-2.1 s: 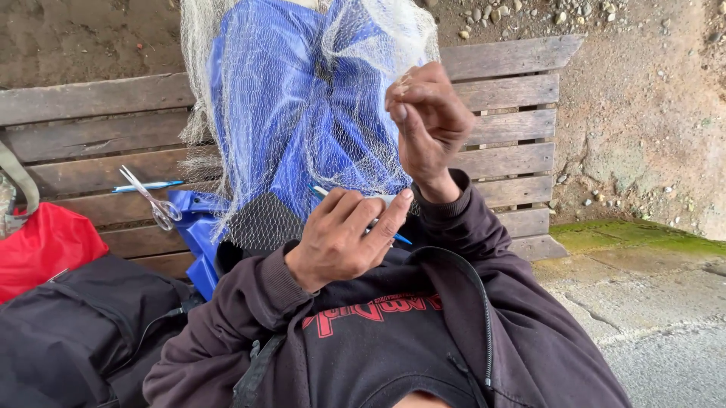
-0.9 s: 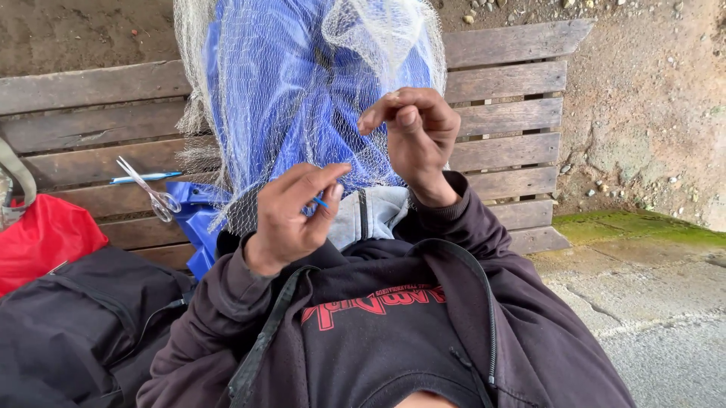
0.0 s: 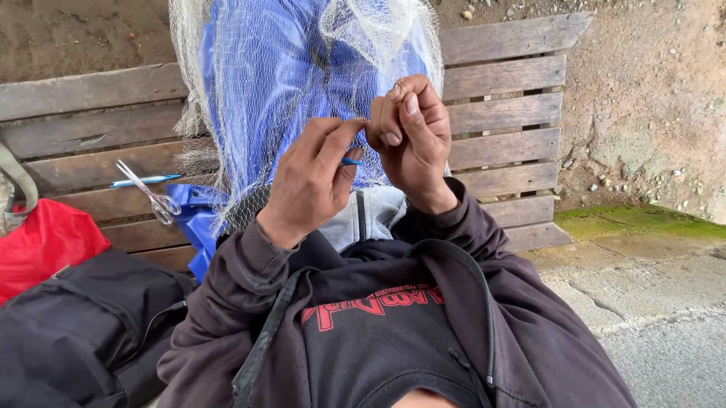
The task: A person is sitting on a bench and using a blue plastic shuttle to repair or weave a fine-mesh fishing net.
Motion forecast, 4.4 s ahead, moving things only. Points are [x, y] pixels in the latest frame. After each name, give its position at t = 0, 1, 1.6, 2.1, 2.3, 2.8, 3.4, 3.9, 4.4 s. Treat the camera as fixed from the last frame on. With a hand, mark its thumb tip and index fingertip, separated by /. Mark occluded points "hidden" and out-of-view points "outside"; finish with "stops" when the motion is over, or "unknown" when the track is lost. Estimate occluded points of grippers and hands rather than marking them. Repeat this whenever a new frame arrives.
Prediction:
blue plastic netting shuttle: [344, 162] [406, 79] [400, 62] [337, 141] [319, 164] [338, 195] [367, 193] [332, 191] [303, 127]
white fine-mesh fishing net: [309, 91] [323, 91] [330, 90] [327, 93] [319, 90] [308, 94] [305, 99] [311, 95] [334, 97]
left hand: [353, 153]/[361, 121] [397, 66]/[388, 71] [408, 69]/[419, 56] [366, 97]/[382, 60] [370, 148]/[368, 126] [342, 174]/[350, 144] [394, 178]/[408, 150] [352, 170]/[349, 155] [339, 110]/[349, 92]
right hand: [409, 97]/[396, 102] [416, 91]/[406, 90] [416, 80]/[404, 85] [400, 75]/[392, 75] [394, 75]/[385, 76] [356, 58]/[351, 54] [356, 80]/[357, 63] [401, 71]/[387, 69] [424, 80]/[409, 90]

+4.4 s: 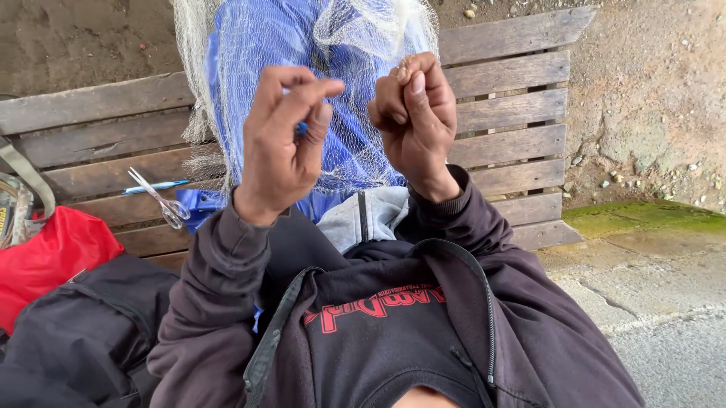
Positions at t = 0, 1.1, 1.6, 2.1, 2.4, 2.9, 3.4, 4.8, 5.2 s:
blue plastic netting shuttle: [299, 127] [411, 47] [384, 72] [333, 63] [315, 35] [380, 57] [433, 57] [287, 77] [309, 107]
white fine-mesh fishing net: [329, 96] [351, 97] [368, 96] [362, 103] [360, 105] [366, 108] [360, 94] [332, 84] [320, 82]
left hand: [334, 110]/[344, 92] [428, 52]/[432, 40] [406, 53]/[422, 16] [382, 50]/[396, 29] [357, 29]/[346, 56] [390, 63]/[373, 50] [433, 77]/[427, 49] [367, 107]/[376, 98] [387, 155]/[392, 142]
right hand: [417, 78]/[403, 87] [433, 62]/[419, 69] [430, 53]/[417, 57] [414, 60]/[405, 66] [393, 69]/[384, 76] [401, 76]/[395, 82] [409, 77]/[402, 94] [377, 59]/[371, 63] [367, 62]/[360, 64]

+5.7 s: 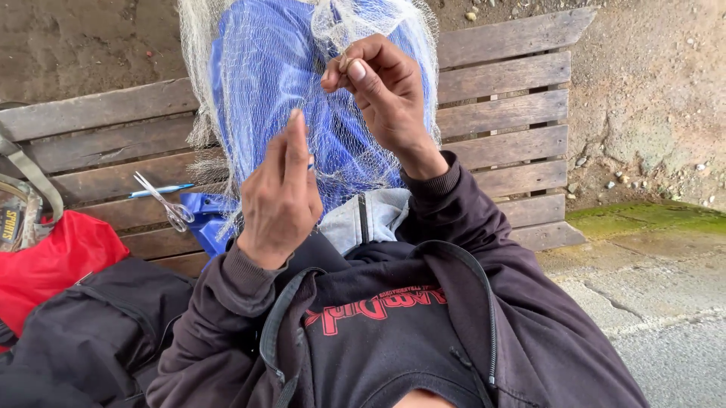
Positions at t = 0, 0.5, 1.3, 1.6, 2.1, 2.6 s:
white fine-mesh fishing net: [311, 93] [308, 95] [307, 97] [306, 97] [309, 95] [332, 113]
left hand: [310, 157]/[298, 120] [323, 151]/[342, 122] [332, 137]/[350, 117] [346, 148]/[365, 131] [331, 144]/[348, 126] [400, 67]/[387, 84]
right hand: [355, 65]/[348, 67] [353, 64]/[345, 65] [344, 68]/[332, 68] [353, 74]/[346, 70] [389, 78]/[376, 74] [420, 84]/[408, 85]

